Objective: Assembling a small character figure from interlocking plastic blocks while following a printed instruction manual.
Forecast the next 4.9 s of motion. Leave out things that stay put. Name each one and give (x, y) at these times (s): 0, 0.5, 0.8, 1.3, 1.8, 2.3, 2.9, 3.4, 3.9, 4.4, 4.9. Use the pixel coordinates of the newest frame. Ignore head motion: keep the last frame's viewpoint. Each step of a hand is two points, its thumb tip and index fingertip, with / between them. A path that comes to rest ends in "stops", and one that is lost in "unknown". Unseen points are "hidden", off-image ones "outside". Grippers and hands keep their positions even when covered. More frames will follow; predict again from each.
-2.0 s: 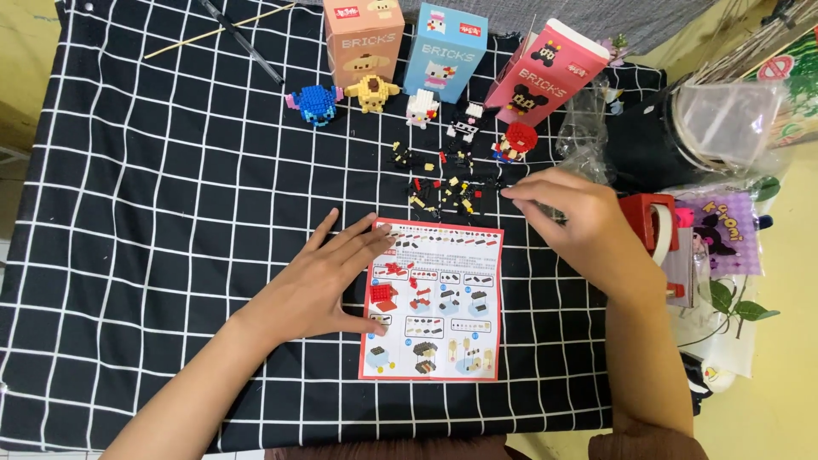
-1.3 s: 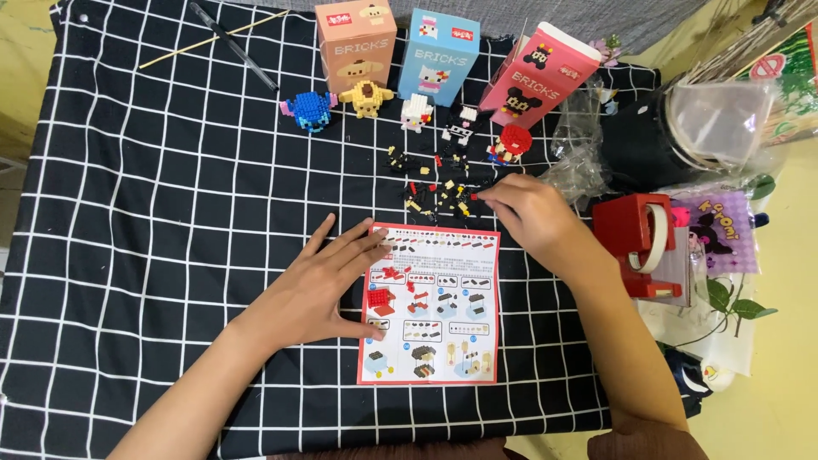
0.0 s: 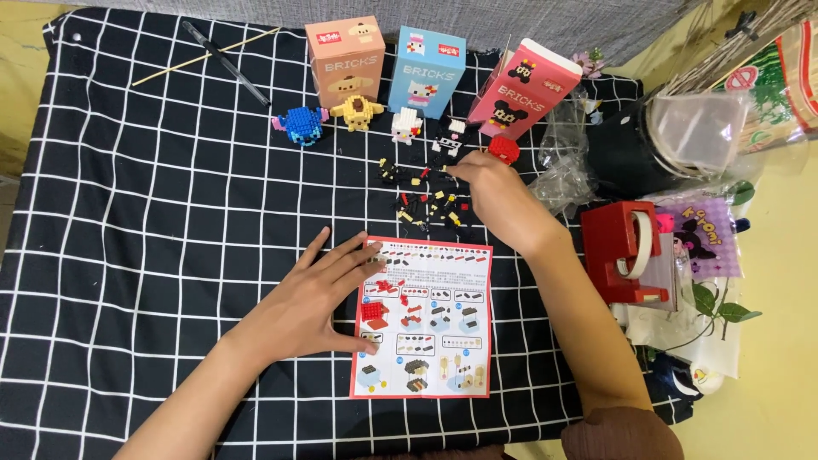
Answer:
black and white brick figure: (451, 137) (451, 137) (451, 137) (451, 137) (451, 137) (451, 137) (445, 133) (452, 137) (453, 135) (451, 125) (451, 118)
right hand: (473, 182)/(450, 180) (447, 187)/(440, 186) (451, 180)/(446, 181) (458, 174)/(452, 178) (443, 166)/(426, 166) (440, 169)/(422, 166) (460, 128)/(435, 119) (462, 139)/(451, 123) (457, 141)/(455, 111) (454, 137)/(449, 105) (463, 176)/(454, 161)

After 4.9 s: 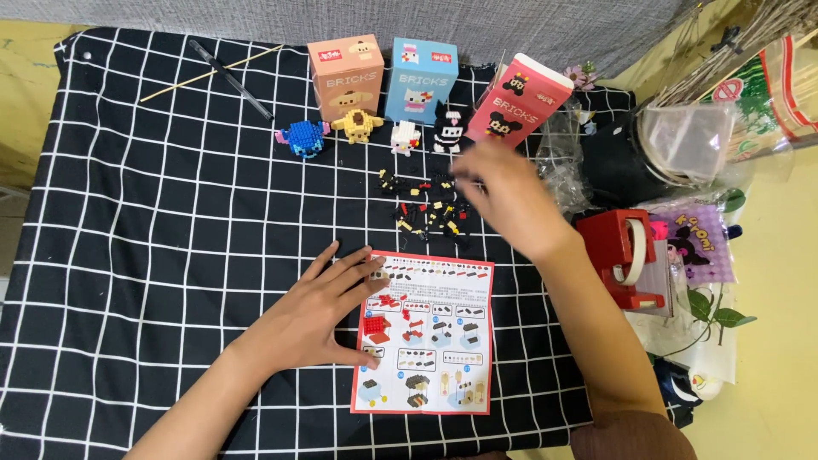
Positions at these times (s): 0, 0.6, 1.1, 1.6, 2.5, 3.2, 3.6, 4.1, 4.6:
left hand: (385, 375)/(387, 286) (384, 377)/(388, 286) (390, 324)/(386, 273) (395, 247)/(396, 227) (389, 231)/(392, 224) (387, 223)/(386, 224) (385, 223)/(386, 222) (382, 226)/(384, 220) (397, 253)/(396, 250)
right hand: (461, 188)/(452, 174) (460, 131)/(446, 120) (439, 149)/(444, 126) (440, 161)/(449, 135) (453, 149)/(452, 129) (457, 145)/(450, 129) (456, 146)/(451, 129) (458, 144)/(453, 126) (417, 247)/(405, 240)

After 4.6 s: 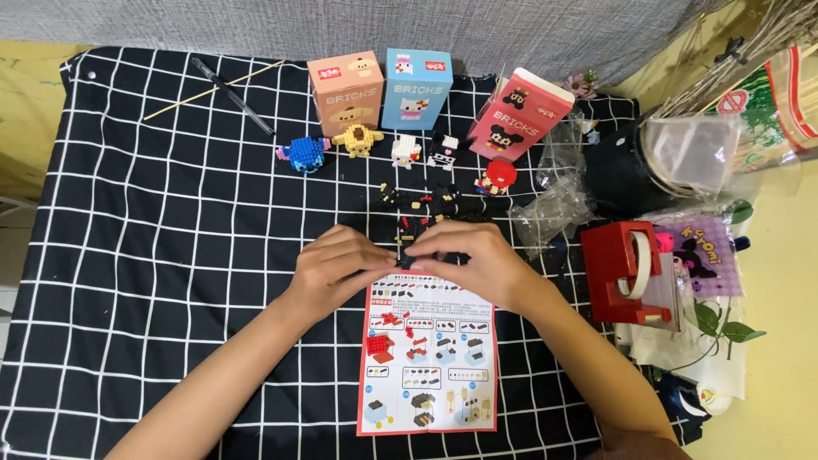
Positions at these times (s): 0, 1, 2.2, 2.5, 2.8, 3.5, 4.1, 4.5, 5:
left hand: (399, 269)/(398, 267) (387, 245)/(390, 236) (394, 251)/(391, 226) (397, 257)/(390, 227) (398, 258)/(390, 226) (399, 258)/(390, 225) (398, 259)/(391, 224) (403, 268)/(406, 244) (401, 265)/(403, 237)
right hand: (419, 264)/(406, 257) (449, 224)/(437, 213) (466, 239)/(457, 230) (469, 247)/(462, 234) (472, 219)/(464, 207) (476, 212)/(462, 200) (460, 229)/(451, 220) (473, 226)/(466, 225) (447, 240)/(423, 236)

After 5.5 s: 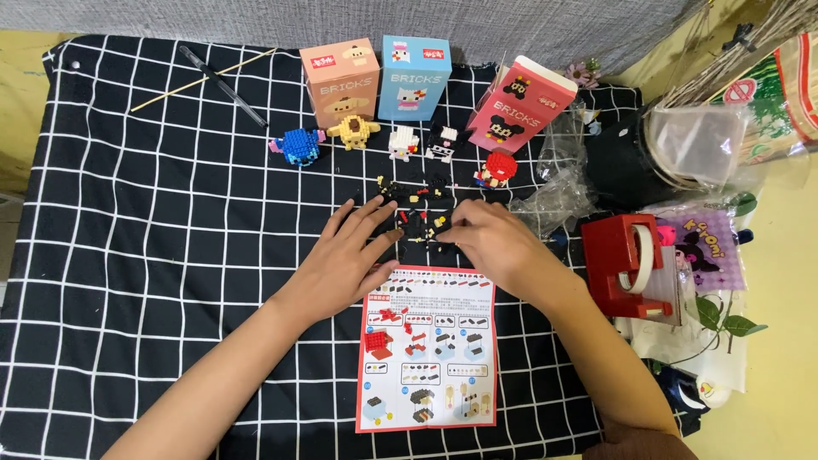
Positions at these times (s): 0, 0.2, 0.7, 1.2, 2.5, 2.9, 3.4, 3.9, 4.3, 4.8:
small black brick piece: hidden hidden hidden hidden (435, 175) (451, 174) (451, 179) (445, 177) (442, 198) (418, 226)
right hand: (462, 245)/(448, 249) (474, 240)/(460, 244) (475, 231)/(456, 231) (463, 239)/(444, 237) (454, 207)/(434, 183) (467, 204)/(452, 181) (472, 202)/(451, 185) (462, 199)/(445, 184) (447, 204)/(438, 199) (426, 235)/(416, 221)

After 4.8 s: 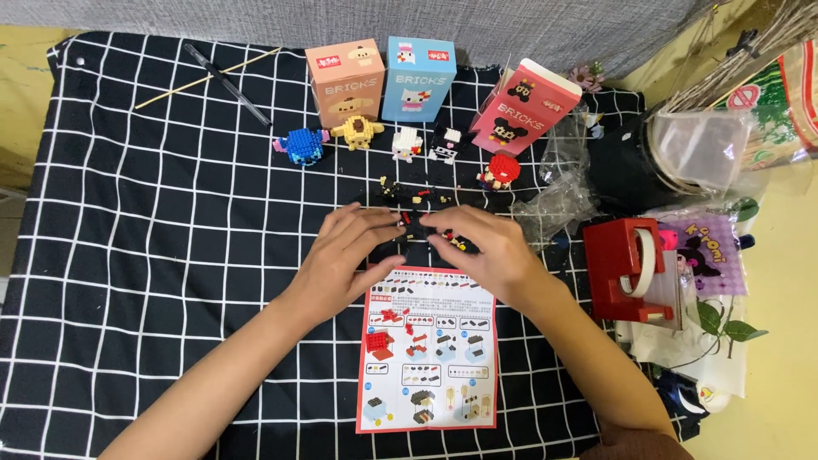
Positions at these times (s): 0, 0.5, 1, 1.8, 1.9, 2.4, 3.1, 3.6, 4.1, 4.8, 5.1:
small black brick piece: (421, 227) (408, 258) (398, 241) (378, 226) (379, 223) hidden hidden hidden hidden hidden hidden
left hand: (403, 262)/(404, 234) (404, 267)/(408, 251) (391, 249)/(395, 236) (373, 229)/(371, 227) (371, 228)/(371, 224) (377, 231)/(383, 220) (375, 232)/(382, 216) (372, 234)/(382, 222) (378, 237)/(385, 217) (372, 235)/(385, 201) (374, 189)/(389, 175)
right hand: (428, 236)/(418, 223) (413, 267)/(408, 256) (450, 231)/(441, 222) (481, 246)/(478, 241) (483, 246)/(479, 243) (470, 230)/(463, 231) (453, 217)/(447, 213) (449, 235)/(450, 233) (464, 220)/(453, 215) (478, 239)/(475, 230) (479, 245)/(475, 238)

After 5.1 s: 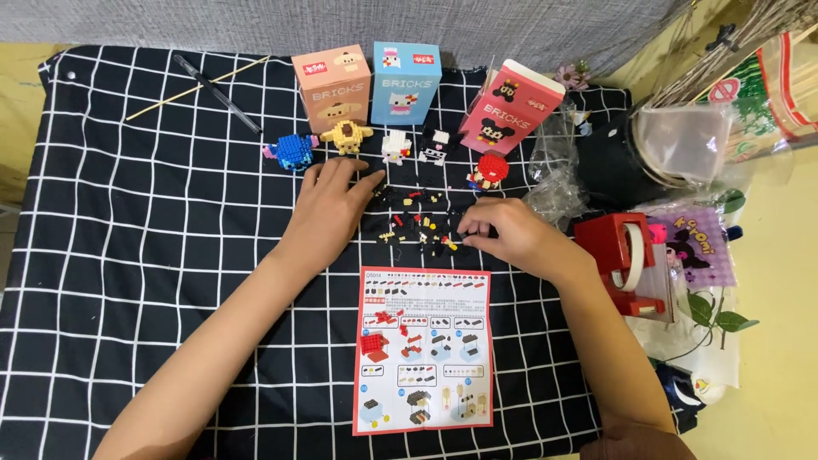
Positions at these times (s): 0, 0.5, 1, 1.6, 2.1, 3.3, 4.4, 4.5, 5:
left hand: (365, 192)/(379, 178) (365, 194)/(365, 196) (362, 200)/(369, 192) (372, 205)/(378, 199) (380, 210)/(382, 212) (374, 220)/(392, 222) (407, 261)/(432, 237) (406, 259)/(428, 233) (395, 242)/(416, 206)
right hand: (471, 244)/(467, 237) (472, 245)/(466, 241) (475, 240)/(469, 237) (466, 243)/(459, 237) (439, 213)/(423, 196) (441, 221)/(435, 221) (480, 247)/(478, 243) (483, 240)/(481, 236) (491, 221)/(476, 210)

